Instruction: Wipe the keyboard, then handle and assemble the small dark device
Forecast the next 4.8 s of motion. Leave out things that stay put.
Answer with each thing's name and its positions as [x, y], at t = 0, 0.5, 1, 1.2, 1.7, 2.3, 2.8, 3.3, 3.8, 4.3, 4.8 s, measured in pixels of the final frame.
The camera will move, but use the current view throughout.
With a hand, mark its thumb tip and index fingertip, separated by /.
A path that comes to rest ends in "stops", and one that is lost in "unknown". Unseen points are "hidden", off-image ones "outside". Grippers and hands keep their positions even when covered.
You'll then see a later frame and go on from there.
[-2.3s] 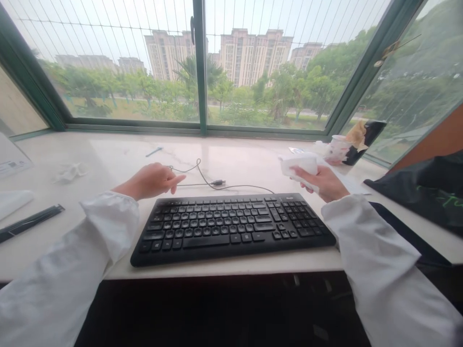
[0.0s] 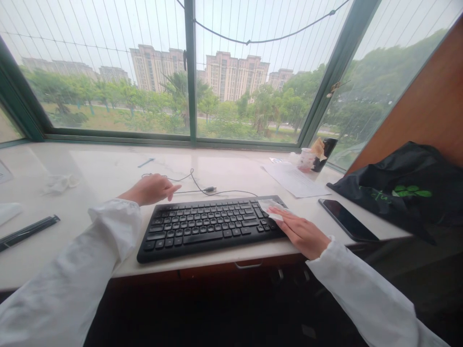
white cleaning wipe: [271, 209] [275, 215] [283, 222] [275, 208] [280, 205] [277, 227] [261, 234] [264, 209] [225, 208] [199, 221] [243, 211]
right hand: [276, 222]/[265, 211] [281, 232]/[269, 218] [289, 237]/[276, 223] [280, 217]/[270, 209] [284, 213]/[274, 205] [282, 243]/[271, 225] [264, 252]/[249, 231] [262, 216]/[257, 207] [220, 220]/[219, 207] [197, 239]/[192, 219] [240, 222]/[239, 208]

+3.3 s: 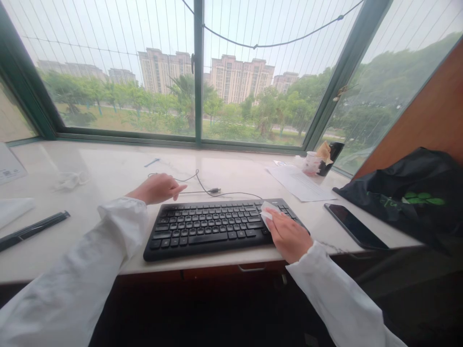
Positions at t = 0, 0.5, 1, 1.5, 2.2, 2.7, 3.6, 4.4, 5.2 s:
white cleaning wipe: [269, 212] [230, 209] [204, 221] [248, 213] [160, 217] [213, 206] [161, 208] [147, 263] [280, 235]
thin black keyboard cable: [197, 174] [194, 175] [194, 176] [183, 179] [173, 180] [170, 181] [171, 180] [178, 179] [183, 179]
left hand: [186, 187]/[173, 201] [187, 187]/[173, 201] [186, 187]/[173, 201] [181, 185]/[170, 199] [174, 181]/[166, 194] stops
right hand: [268, 219]/[262, 210] [225, 222]/[224, 208] [202, 240]/[197, 219] [245, 224]/[244, 210] [137, 242]/[151, 220] [206, 213]/[211, 204] [147, 220]/[158, 208] [138, 296]/[139, 256] [279, 251]/[278, 227]

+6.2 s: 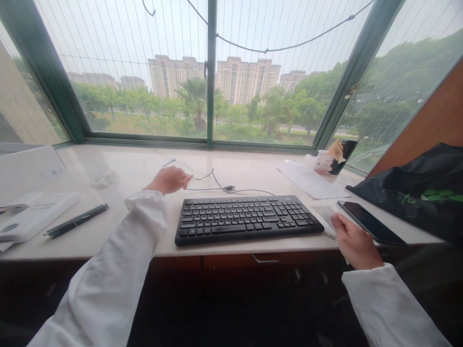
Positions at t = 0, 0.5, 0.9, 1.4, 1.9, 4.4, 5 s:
white cleaning wipe: [326, 219] [327, 232] [331, 226] [327, 239] [303, 234] hidden hidden
slim dark pen-like device: [77, 221] [77, 221] [77, 221] [77, 221] [77, 221] hidden [247, 159]
left hand: [193, 177]/[184, 189] [194, 177]/[184, 189] [197, 179]/[187, 191] [202, 190]/[183, 203] [182, 187]/[171, 194] [127, 179]/[119, 181] [247, 162]/[246, 158]
right hand: [333, 216]/[328, 214] [328, 212]/[315, 208] [329, 216]/[324, 216] [319, 221]/[321, 232] [294, 216]/[295, 225] [259, 177]/[258, 173] [257, 171]/[256, 168]

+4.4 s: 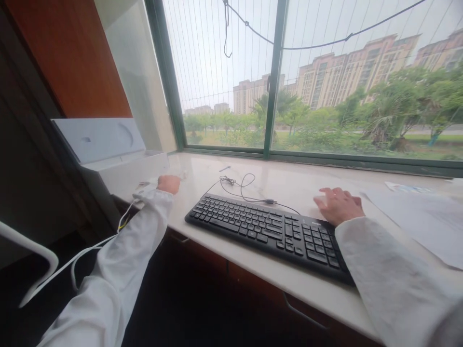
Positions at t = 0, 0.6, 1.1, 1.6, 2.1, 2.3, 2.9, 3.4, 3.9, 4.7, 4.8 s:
slim dark pen-like device: hidden [291, 171] [296, 183] [297, 187] [298, 183] [299, 184] [305, 182] [304, 183] [305, 187] stops
left hand: [188, 175]/[185, 176] [291, 174]/[291, 170] [295, 185]/[291, 179] [287, 189]/[285, 184] [293, 187]/[290, 181] [293, 189]/[290, 180] [299, 190]/[292, 183] [295, 189]/[294, 181] [296, 190]/[295, 183] [293, 189]/[301, 179] [294, 190]/[303, 178]
right hand: [316, 196]/[318, 192] [310, 187]/[310, 183] [298, 190]/[302, 187] [302, 185]/[304, 183] [310, 182]/[312, 184] [308, 186]/[313, 183] [298, 187]/[297, 189] [298, 190]/[292, 186] [297, 191]/[291, 188] [303, 186]/[293, 190] [304, 185]/[295, 189]

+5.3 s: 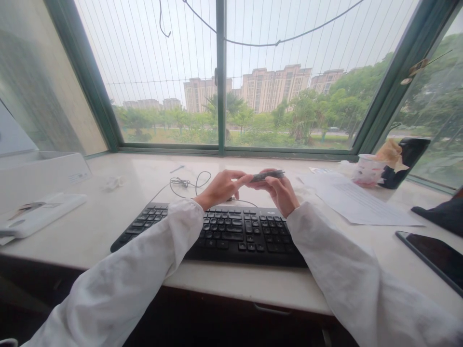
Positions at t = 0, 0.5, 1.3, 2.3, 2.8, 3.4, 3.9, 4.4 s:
slim dark pen-like device: [266, 176] [263, 180] [259, 182] [267, 178] [268, 179] [262, 176] [253, 175] [243, 170]
left hand: [254, 177]/[254, 187] [252, 179]/[252, 186] [255, 183]/[257, 187] [259, 188]/[257, 187] [258, 188]/[256, 185] [256, 180]/[258, 184] [253, 184]/[253, 185] [245, 174]/[248, 176]
right hand: [263, 176]/[262, 174] [262, 179]/[260, 179] [261, 182]/[257, 177] [265, 175]/[257, 183] [262, 175]/[260, 184] [263, 172]/[257, 175] [259, 173]/[259, 181] [258, 180]/[256, 186]

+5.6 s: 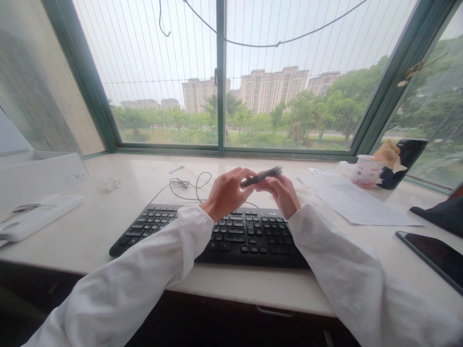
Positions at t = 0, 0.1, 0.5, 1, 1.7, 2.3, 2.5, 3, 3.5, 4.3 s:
slim dark pen-like device: [261, 176] [260, 175] [261, 177] [262, 176] [263, 178] [259, 179] [259, 179] [260, 180] [265, 182] [269, 184]
left hand: [254, 184]/[256, 179] [254, 184]/[256, 179] [254, 185]/[259, 177] [255, 187]/[264, 174] [263, 185]/[258, 178] [263, 185]/[260, 180] [264, 185]/[261, 180] [266, 185]/[262, 180] [265, 189]/[265, 181] [265, 191]/[265, 182]
right hand: [264, 176]/[259, 176] [264, 177]/[259, 176] [266, 176]/[259, 175] [265, 179]/[260, 177] [271, 171]/[266, 173] [268, 174]/[262, 176] [268, 174]/[262, 176] [267, 177]/[262, 179] [275, 180]/[267, 178] [275, 186]/[275, 179]

